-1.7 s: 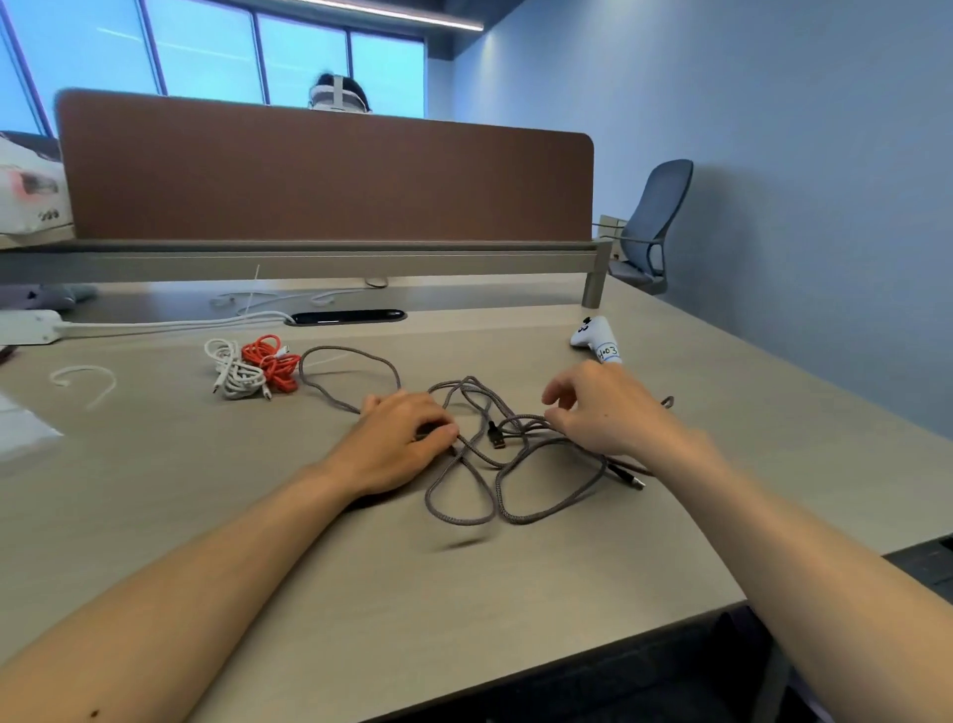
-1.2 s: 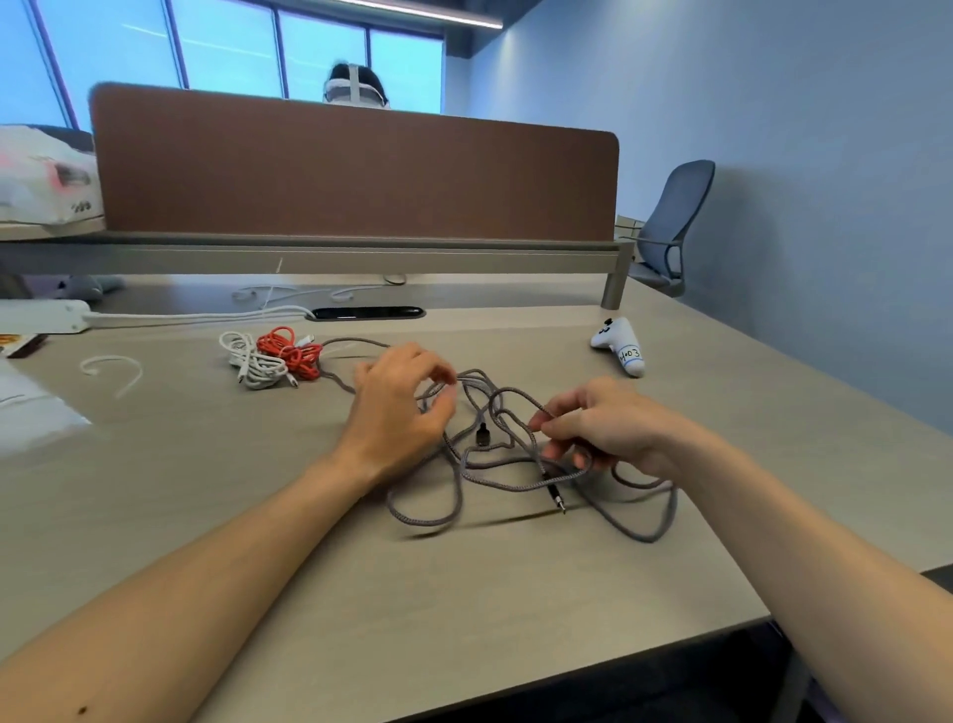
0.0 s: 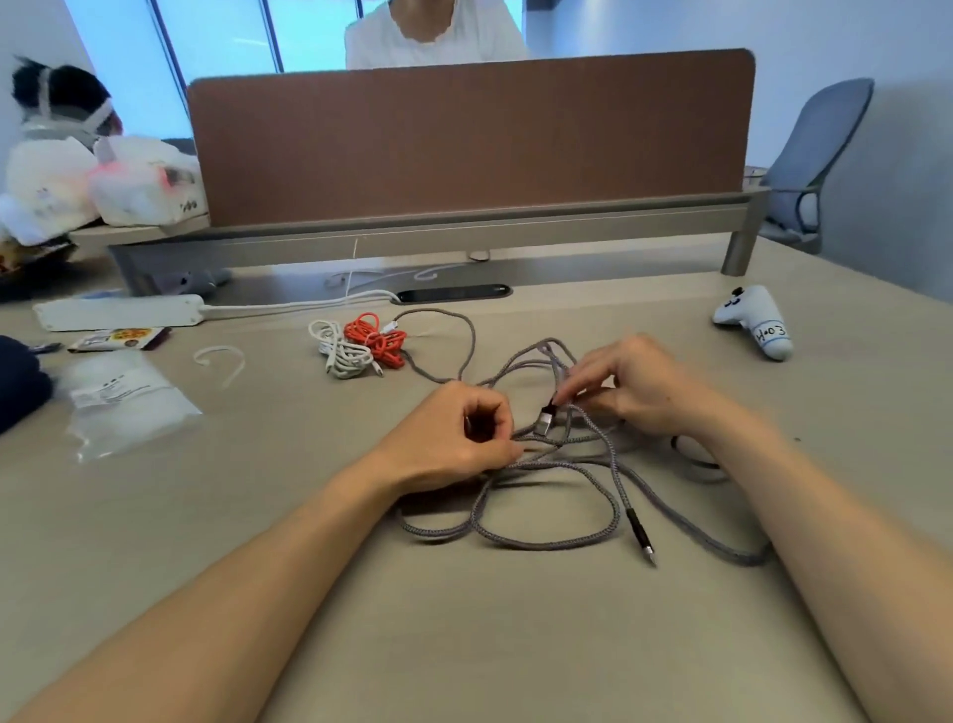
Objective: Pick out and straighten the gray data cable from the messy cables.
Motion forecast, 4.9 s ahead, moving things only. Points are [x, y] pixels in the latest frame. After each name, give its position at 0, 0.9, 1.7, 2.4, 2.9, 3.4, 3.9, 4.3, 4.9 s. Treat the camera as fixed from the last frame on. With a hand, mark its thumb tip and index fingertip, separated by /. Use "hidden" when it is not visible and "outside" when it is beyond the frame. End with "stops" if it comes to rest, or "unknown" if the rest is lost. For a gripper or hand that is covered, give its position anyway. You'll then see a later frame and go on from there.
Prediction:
gray braided data cable: [554, 447] [524, 448] [462, 422] [467, 430] [462, 409] [523, 424] [565, 497] [522, 508] [505, 498]
left hand: [522, 447]/[497, 451] [492, 339]/[514, 363] [438, 327]/[446, 359] [323, 339]/[349, 325] [356, 304]/[352, 349] [503, 378]/[494, 352] [287, 297]/[292, 336] [517, 386]/[507, 379] [456, 354]/[459, 334]
right hand: [575, 410]/[548, 402] [540, 365]/[555, 390] [598, 312]/[636, 351] [504, 384]/[500, 395] [551, 368]/[582, 404] [526, 369]/[530, 398] [586, 331]/[588, 359] [502, 388]/[509, 400] [526, 377]/[553, 394]

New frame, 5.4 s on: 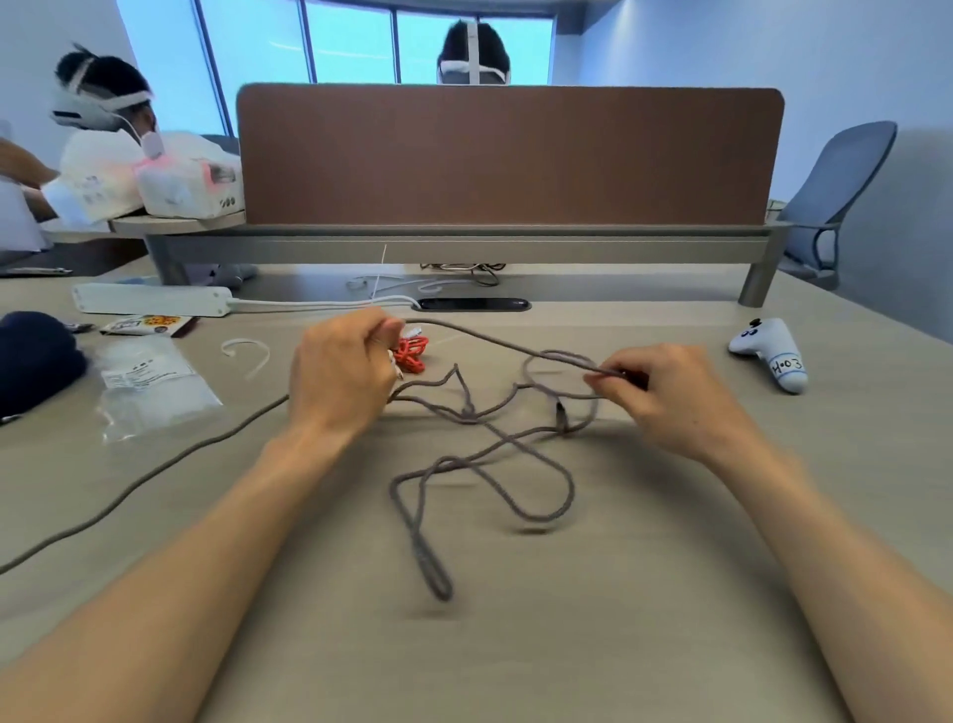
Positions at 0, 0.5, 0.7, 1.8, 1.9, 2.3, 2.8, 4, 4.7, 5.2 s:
gray braided data cable: [499, 432] [553, 410] [552, 422] [588, 403] [587, 399] [527, 381] [554, 365] [531, 381] [535, 372] [531, 390]
left hand: [390, 319]/[392, 340] [430, 361]/[446, 308] [530, 397]/[527, 397] [349, 324]/[351, 340] [402, 356]/[404, 322] [480, 366]/[480, 382] [359, 339]/[360, 331] [547, 398]/[536, 388] [477, 353]/[480, 395] [478, 414]/[483, 397]
right hand: [586, 375]/[597, 393] [566, 373]/[593, 410] [538, 395]/[581, 427] [603, 333]/[607, 367] [583, 349]/[590, 376] [538, 392]/[551, 414] [590, 373]/[594, 399] [538, 383]/[544, 404] [568, 398]/[596, 423] [572, 431]/[589, 503]

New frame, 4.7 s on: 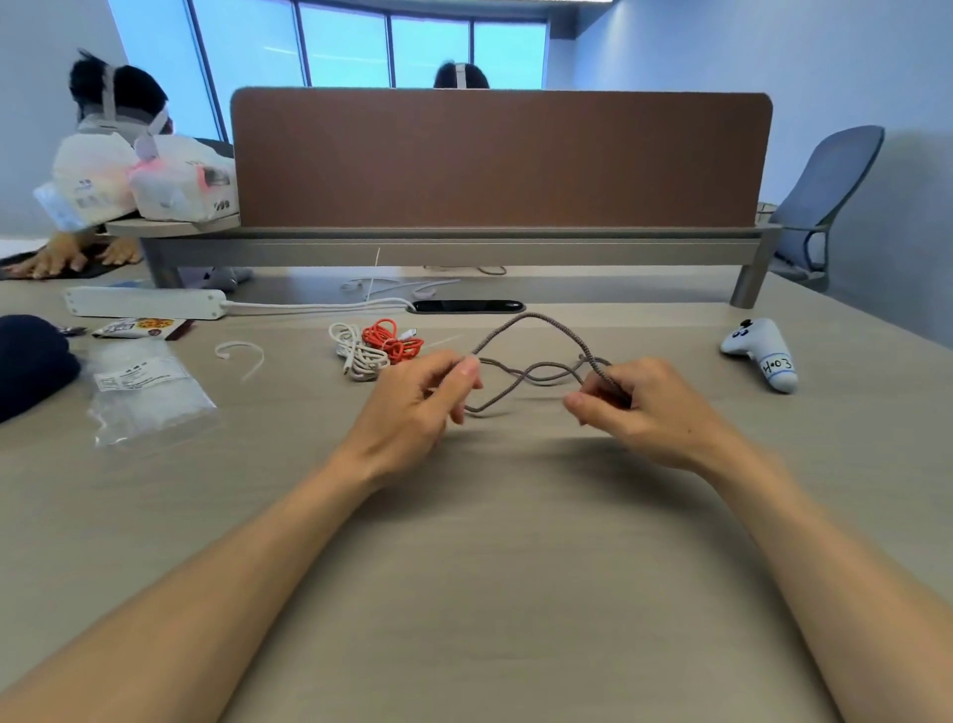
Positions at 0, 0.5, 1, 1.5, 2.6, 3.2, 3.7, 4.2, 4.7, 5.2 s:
gray braided data cable: [529, 373] [525, 390] [530, 373] [536, 353] [549, 333] [518, 367] [510, 397] [491, 399] [487, 389] [475, 403]
left hand: [471, 354]/[475, 396] [473, 415]/[478, 398] [487, 374]/[485, 382] [453, 350]/[452, 363] [429, 325]/[419, 337] [488, 365]/[469, 369] [465, 353]/[458, 389] [456, 336]/[472, 381] [454, 339]/[480, 353] [443, 334]/[469, 360]
right hand: [561, 399]/[590, 423] [565, 431]/[583, 502] [575, 369]/[569, 343] [618, 344]/[615, 370] [674, 326]/[663, 339] [551, 370]/[547, 389] [544, 383]/[530, 380] [502, 415]/[521, 453] [471, 419]/[493, 452] [477, 438]/[493, 465]

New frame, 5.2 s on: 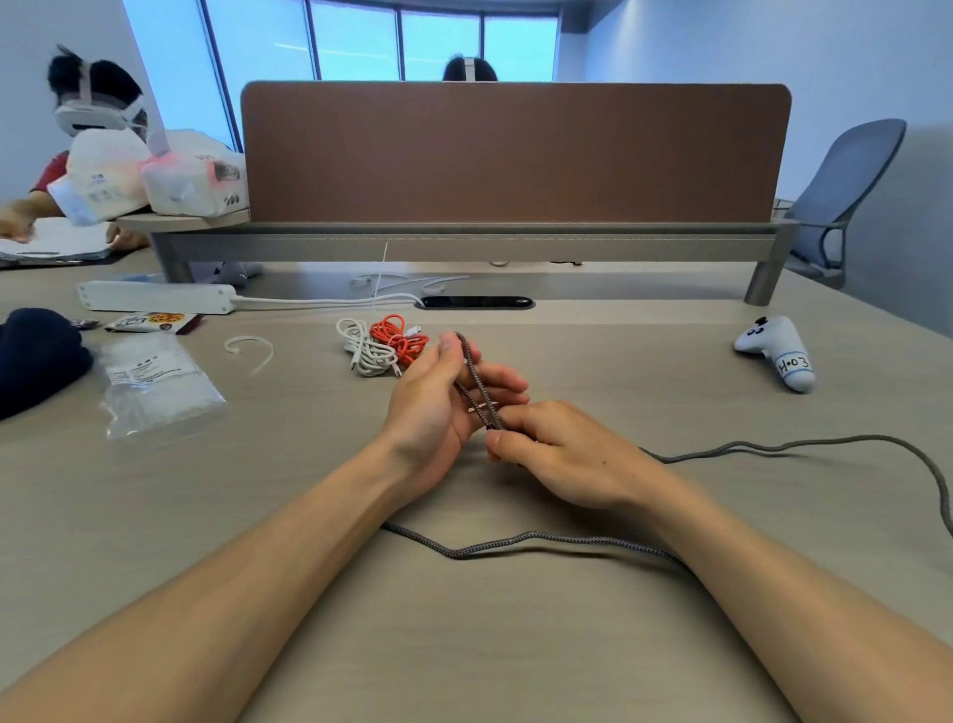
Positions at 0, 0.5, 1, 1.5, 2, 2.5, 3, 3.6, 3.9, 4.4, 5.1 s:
gray braided data cable: [484, 400] [484, 398] [473, 420] [498, 435] [511, 388] [493, 361] [459, 381] [444, 422] [469, 450] [495, 399] [459, 360]
left hand: [452, 329]/[478, 356] [476, 343]/[495, 367] [379, 311]/[401, 334] [503, 374]/[463, 382] [518, 389]/[508, 436] [490, 356]/[489, 388] [446, 338]/[460, 361] [384, 315]/[391, 358] [473, 353]/[442, 370] [534, 412]/[506, 430] [477, 360]/[464, 399]
right hand: [485, 435]/[501, 462] [488, 426]/[493, 459] [521, 415]/[536, 444] [542, 383]/[571, 393] [541, 371]/[556, 386] [517, 394]/[521, 424] [508, 407]/[508, 439] [547, 400]/[558, 424] [551, 372]/[568, 389] [531, 379]/[555, 392] [549, 388]/[548, 418]

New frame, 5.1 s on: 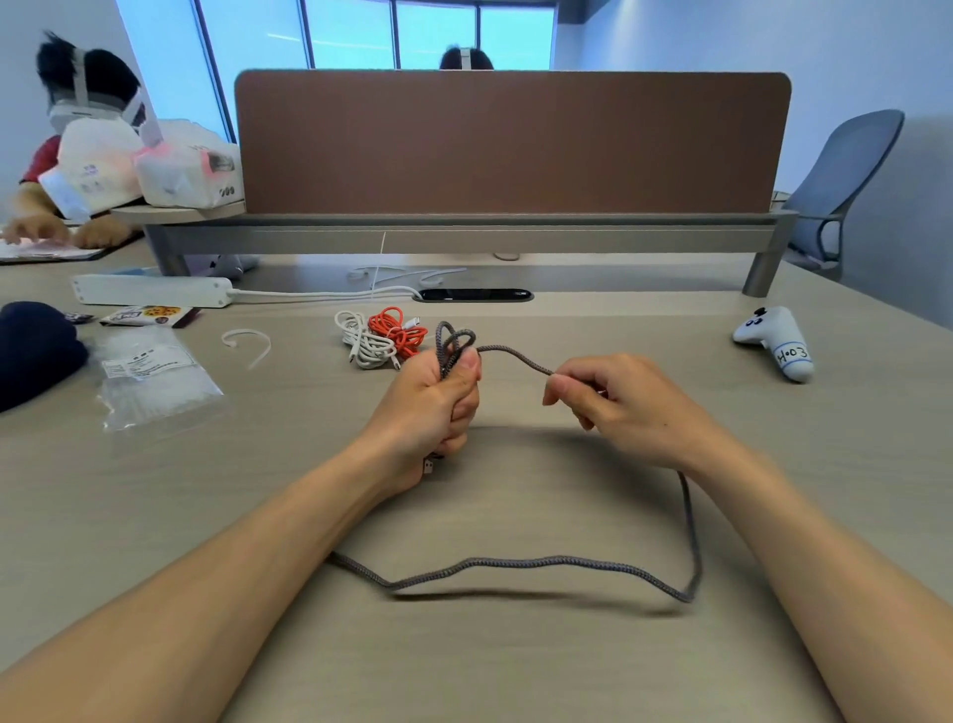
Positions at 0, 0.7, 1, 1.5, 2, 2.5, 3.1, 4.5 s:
gray braided data cable: [459, 350] [480, 363] [477, 358] [388, 372] [401, 392] [443, 403] [475, 373] [483, 363]
left hand: [477, 350]/[464, 389] [526, 362]/[506, 403] [497, 350]/[502, 386] [359, 301]/[385, 332] [370, 287]/[389, 331] [424, 292]/[430, 340] [534, 402]/[483, 379] [511, 350]/[520, 383]
right hand: [549, 378]/[548, 408] [512, 386]/[520, 426] [506, 394]/[512, 430] [540, 371]/[554, 411] [571, 374]/[605, 406] [653, 289]/[649, 323] [592, 324]/[565, 330] [524, 369]/[524, 411]

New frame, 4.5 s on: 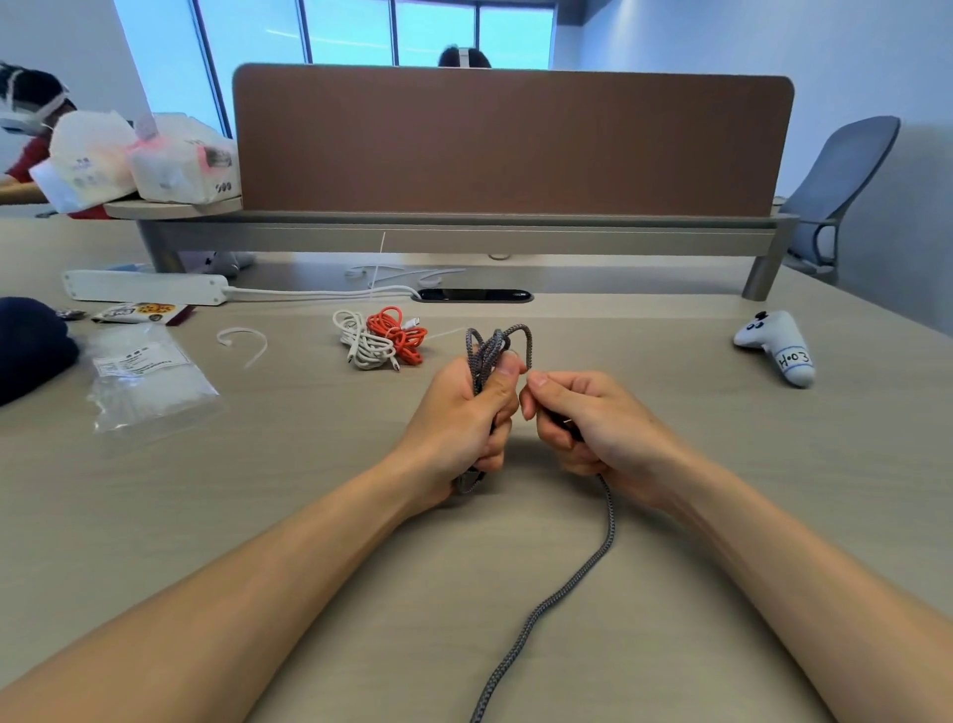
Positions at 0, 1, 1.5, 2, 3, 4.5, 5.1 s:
gray braided data cable: [485, 365] [366, 377] [394, 378] [475, 388] [458, 367] [471, 381] [439, 375]
left hand: [514, 353]/[524, 386] [328, 290]/[334, 324] [425, 300]/[414, 338] [545, 430]/[489, 393] [498, 339]/[509, 365] [541, 422]/[490, 398] [479, 342]/[475, 380]
right hand: [527, 372]/[528, 414] [576, 375]/[597, 407] [619, 319]/[595, 335] [586, 337]/[543, 334] [528, 374]/[528, 413] [574, 352]/[534, 356] [542, 376]/[533, 412]

